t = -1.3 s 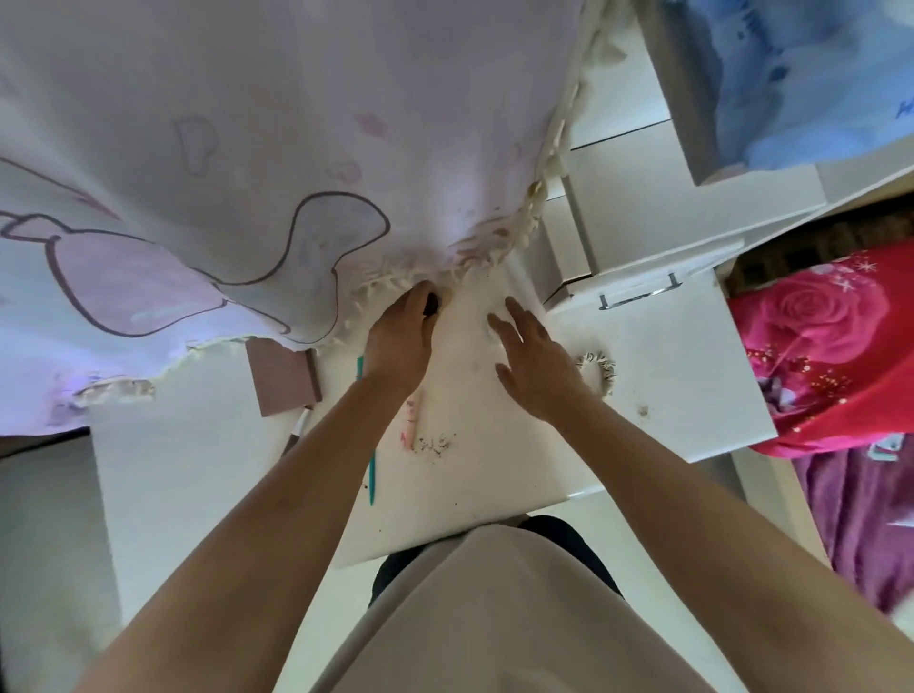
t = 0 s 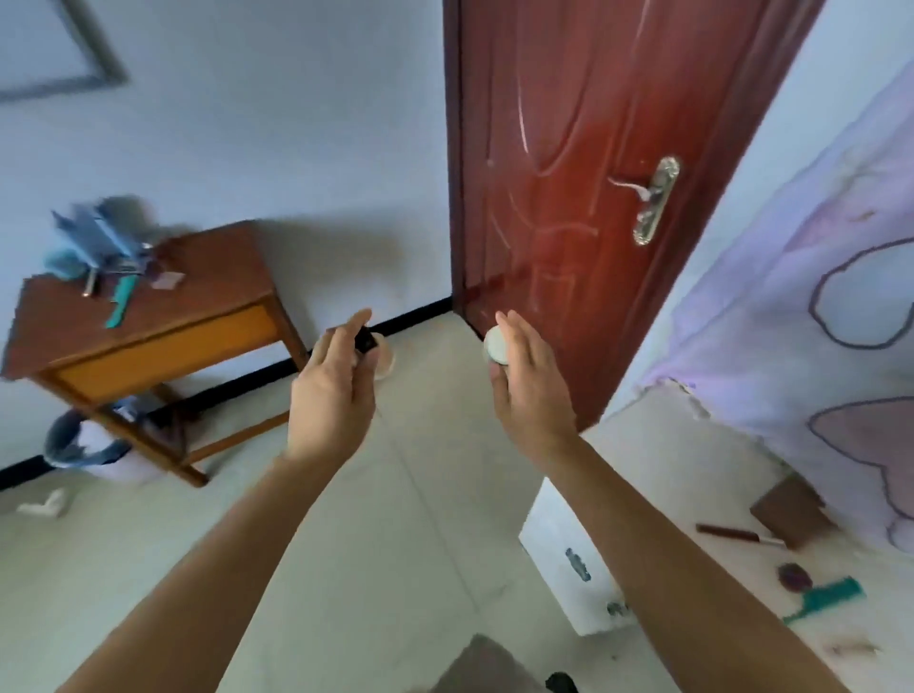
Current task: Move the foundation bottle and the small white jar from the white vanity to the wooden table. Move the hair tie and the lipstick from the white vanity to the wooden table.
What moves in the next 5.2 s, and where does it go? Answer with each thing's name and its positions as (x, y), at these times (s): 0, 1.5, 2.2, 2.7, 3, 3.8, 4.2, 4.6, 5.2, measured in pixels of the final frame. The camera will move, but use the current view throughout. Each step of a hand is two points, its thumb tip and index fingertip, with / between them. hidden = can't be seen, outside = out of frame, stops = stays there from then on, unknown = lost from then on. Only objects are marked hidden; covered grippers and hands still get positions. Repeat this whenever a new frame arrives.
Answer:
foundation bottle with black cap: (376, 351) (39, 244) (50, 272) stops
small white jar: (496, 344) (127, 214) (143, 265) stops
left hand: (366, 351)/(363, 312) (31, 232)/(13, 216) (38, 258)/(33, 255) (33, 219)/(22, 211) (82, 161)/(77, 144) (423, 311)/(462, 282) (671, 442)/(716, 416) (901, 593)/outside (884, 666)/(907, 623)
right hand: (500, 363)/(505, 319) (131, 226)/(116, 191) (135, 269)/(137, 247) (120, 224)/(138, 205) (164, 181)/(185, 157) (448, 405)/(508, 418) (680, 563)/(787, 610) outside outside

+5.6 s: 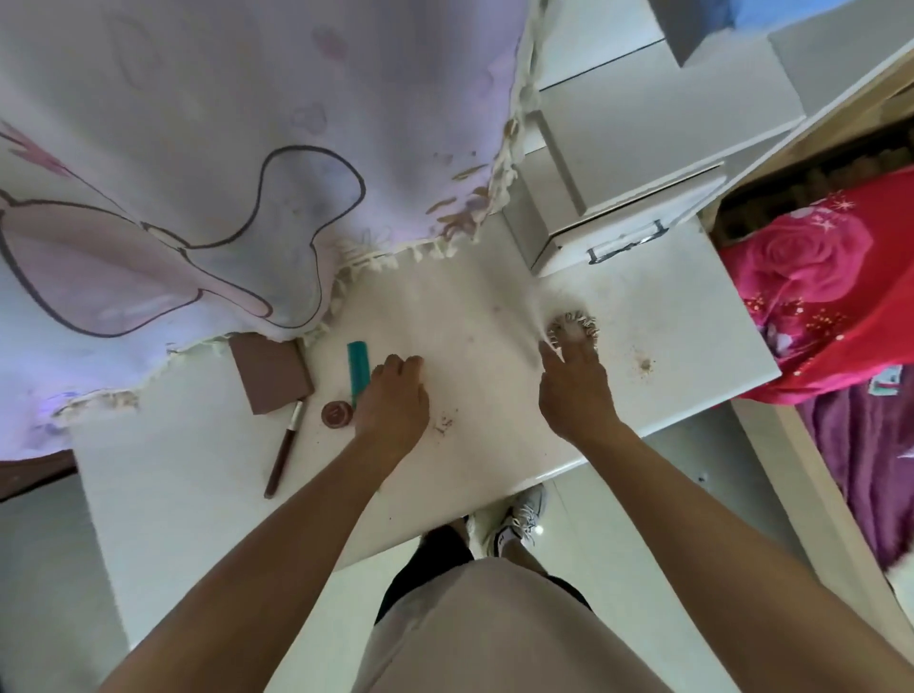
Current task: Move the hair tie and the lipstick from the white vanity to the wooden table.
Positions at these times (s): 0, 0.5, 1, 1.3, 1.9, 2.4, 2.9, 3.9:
cream scrunchie hair tie: (573, 330) (526, 284) (308, 502) outside outside outside outside outside
pink lipstick tube: (420, 376) hidden hidden hidden hidden outside outside outside
left hand: (418, 383)/(414, 362) (354, 352)/(355, 327) outside outside unknown
right hand: (553, 377)/(545, 337) (550, 337)/(524, 289) (329, 526)/(301, 529) outside outside outside outside outside

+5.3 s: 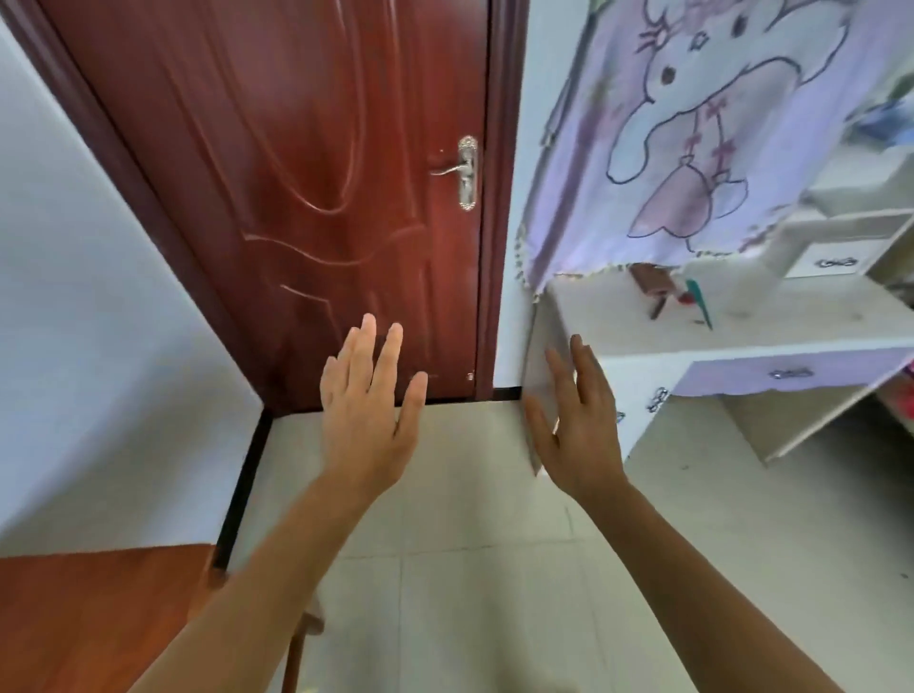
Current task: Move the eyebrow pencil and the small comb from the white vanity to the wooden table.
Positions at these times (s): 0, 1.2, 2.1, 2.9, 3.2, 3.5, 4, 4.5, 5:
brown eyebrow pencil with silver cap: (658, 306) (658, 306) (664, 304) (654, 241) (633, 239) (602, 267) (550, 517) (170, 676) outside
small teal tail comb: (698, 300) (698, 300) (703, 300) (707, 242) (654, 231) (602, 244) (491, 398) (214, 492) outside
left hand: (414, 375)/(393, 330) (703, 237)/(696, 217) (670, 301)/(661, 303) (662, 245)/(662, 238) (638, 250)/(641, 239) (600, 282)/(600, 272) (539, 528)/(533, 533) (199, 671)/outside outside
right hand: (533, 395)/(552, 351) (768, 265)/(782, 245) (710, 301)/(706, 293) (714, 251)/(718, 249) (665, 240)/(667, 239) (623, 256)/(618, 255) (526, 409)/(514, 406) (248, 503)/(242, 500) outside

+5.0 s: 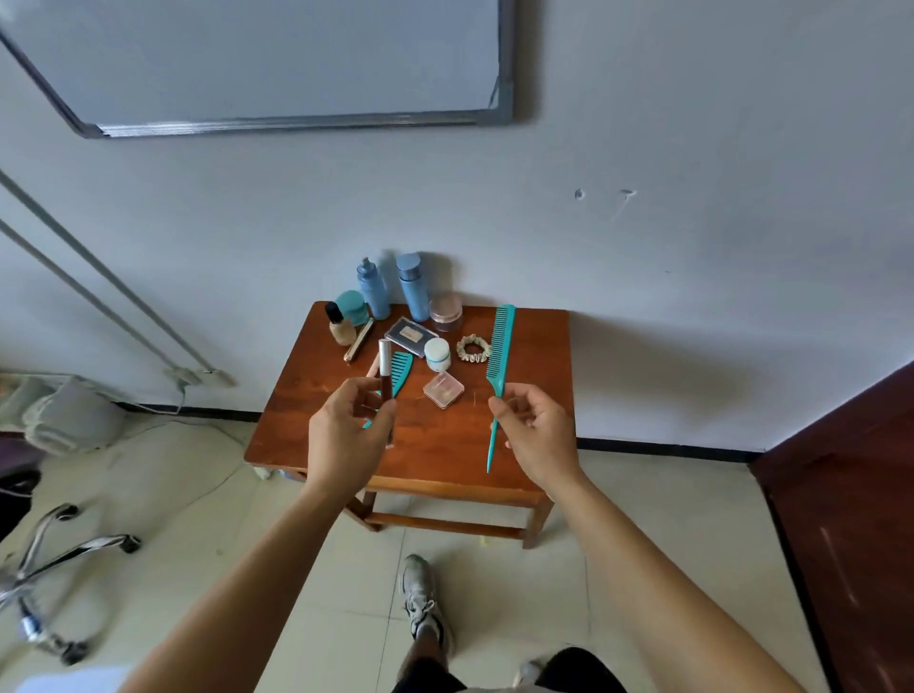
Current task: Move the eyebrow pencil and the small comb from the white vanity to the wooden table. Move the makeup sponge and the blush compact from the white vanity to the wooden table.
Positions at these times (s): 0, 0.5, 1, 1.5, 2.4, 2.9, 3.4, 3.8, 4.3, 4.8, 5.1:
brown eyebrow pencil with silver cap: (386, 386) (413, 375) (414, 392) (416, 384) stops
left hand: (394, 398)/(384, 382) (413, 372)/(408, 363) (418, 376)/(413, 372) (485, 251)/(476, 217) outside unknown
right hand: (491, 394)/(498, 385) (483, 377)/(494, 369) (485, 392)/(504, 385) (622, 289)/(656, 256) unknown

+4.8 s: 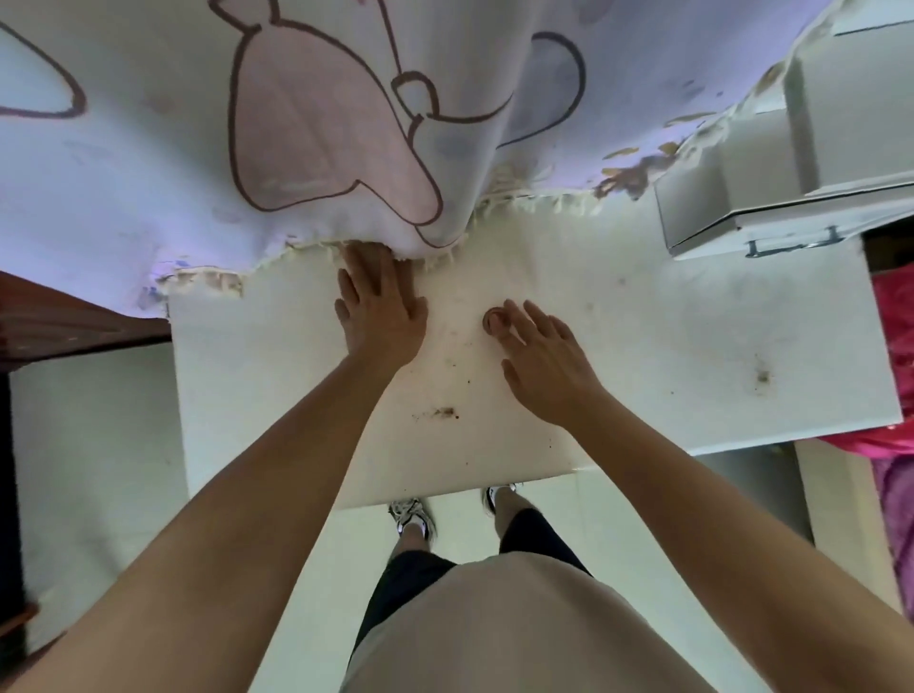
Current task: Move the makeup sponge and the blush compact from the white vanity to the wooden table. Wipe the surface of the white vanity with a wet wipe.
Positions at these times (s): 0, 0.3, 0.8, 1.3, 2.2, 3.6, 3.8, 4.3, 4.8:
flat pinkish-brown rectangular makeup sponge: (383, 274) (376, 313) (163, 383) outside outside outside outside outside outside
small round red blush compact: (496, 320) (490, 326) (344, 314) outside outside outside outside outside outside
left hand: (422, 298)/(381, 249) (399, 346)/(381, 291) (213, 434)/(145, 364) outside outside outside outside outside outside
right hand: (508, 360)/(496, 312) (499, 336)/(495, 328) (344, 330)/(341, 312) outside outside outside outside outside outside

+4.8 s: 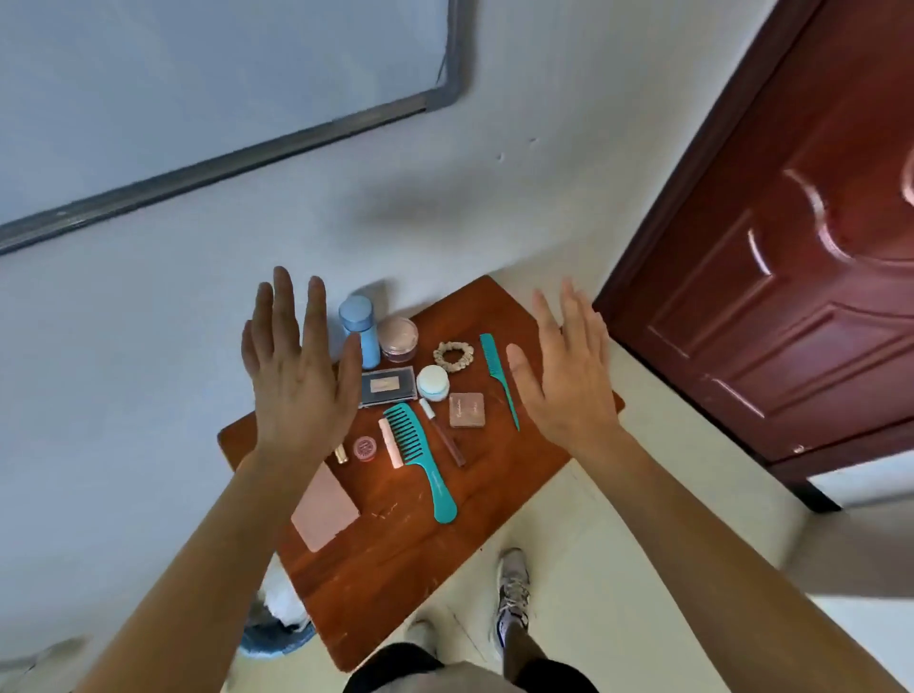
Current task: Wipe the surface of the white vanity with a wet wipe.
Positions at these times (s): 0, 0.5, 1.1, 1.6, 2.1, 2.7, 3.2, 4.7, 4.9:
left hand: (356, 335)/(317, 283) (883, 430)/(880, 332) outside unknown
right hand: (514, 345)/(539, 291) outside unknown

